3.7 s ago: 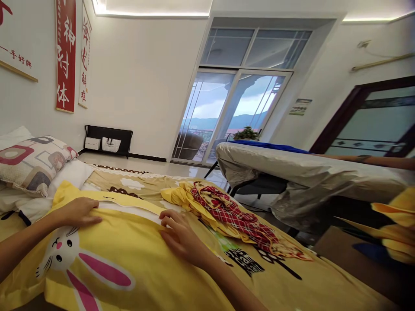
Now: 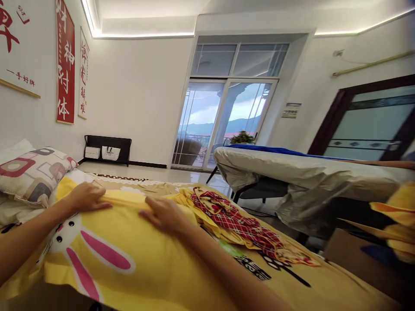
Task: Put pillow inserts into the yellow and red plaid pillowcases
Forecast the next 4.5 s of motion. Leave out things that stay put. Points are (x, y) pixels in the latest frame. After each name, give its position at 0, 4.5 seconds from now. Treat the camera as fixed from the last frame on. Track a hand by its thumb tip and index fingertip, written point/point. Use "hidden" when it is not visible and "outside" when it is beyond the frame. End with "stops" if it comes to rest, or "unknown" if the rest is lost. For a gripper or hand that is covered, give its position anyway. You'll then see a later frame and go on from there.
yellow bunny pillow: (123, 246) (300, 226)
left hand: (111, 207)/(98, 202) (126, 230)/(127, 222)
right hand: (138, 211)/(147, 212) (206, 235)/(203, 232)

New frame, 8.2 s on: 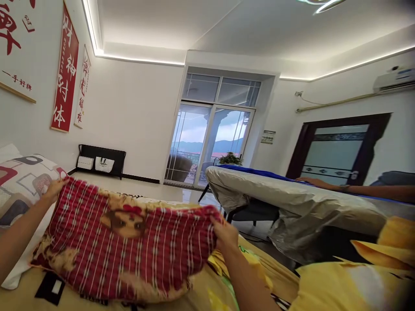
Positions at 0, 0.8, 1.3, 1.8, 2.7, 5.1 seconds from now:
red plaid pillowcase: (130, 246) (133, 270) (132, 284) (122, 295) (129, 259) (120, 292)
left hand: (75, 178)/(72, 180) (32, 280)/(45, 264) (10, 282)/(11, 292) (58, 235)/(62, 233) (72, 215)/(67, 213) (61, 272)/(67, 256)

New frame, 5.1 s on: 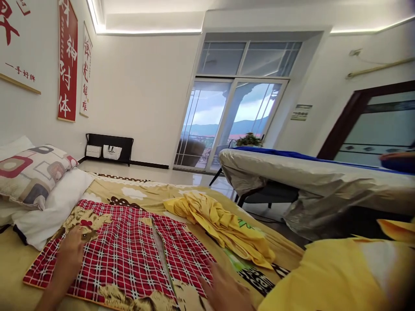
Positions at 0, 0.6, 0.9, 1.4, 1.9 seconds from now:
left hand: (80, 242)/(83, 230) (73, 271)/(71, 253) (80, 247)/(90, 233) (76, 234)/(75, 223) (97, 216)/(100, 209)
right hand: (183, 265)/(184, 252) (150, 294)/(153, 277) (100, 246)/(100, 227) (139, 240)/(145, 232) (99, 225)/(97, 217)

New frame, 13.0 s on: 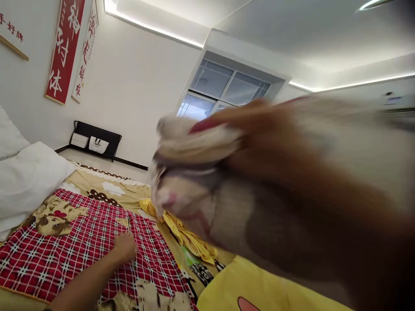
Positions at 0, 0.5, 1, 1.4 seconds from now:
red plaid pillowcase: (94, 251) (79, 238) (77, 235) (74, 240)
square-patterned pillow: hidden (185, 246) (195, 256) (198, 260)
left hand: (135, 248)/(132, 242) (126, 228)/(120, 236) (127, 235)/(128, 234) (122, 244)/(122, 248)

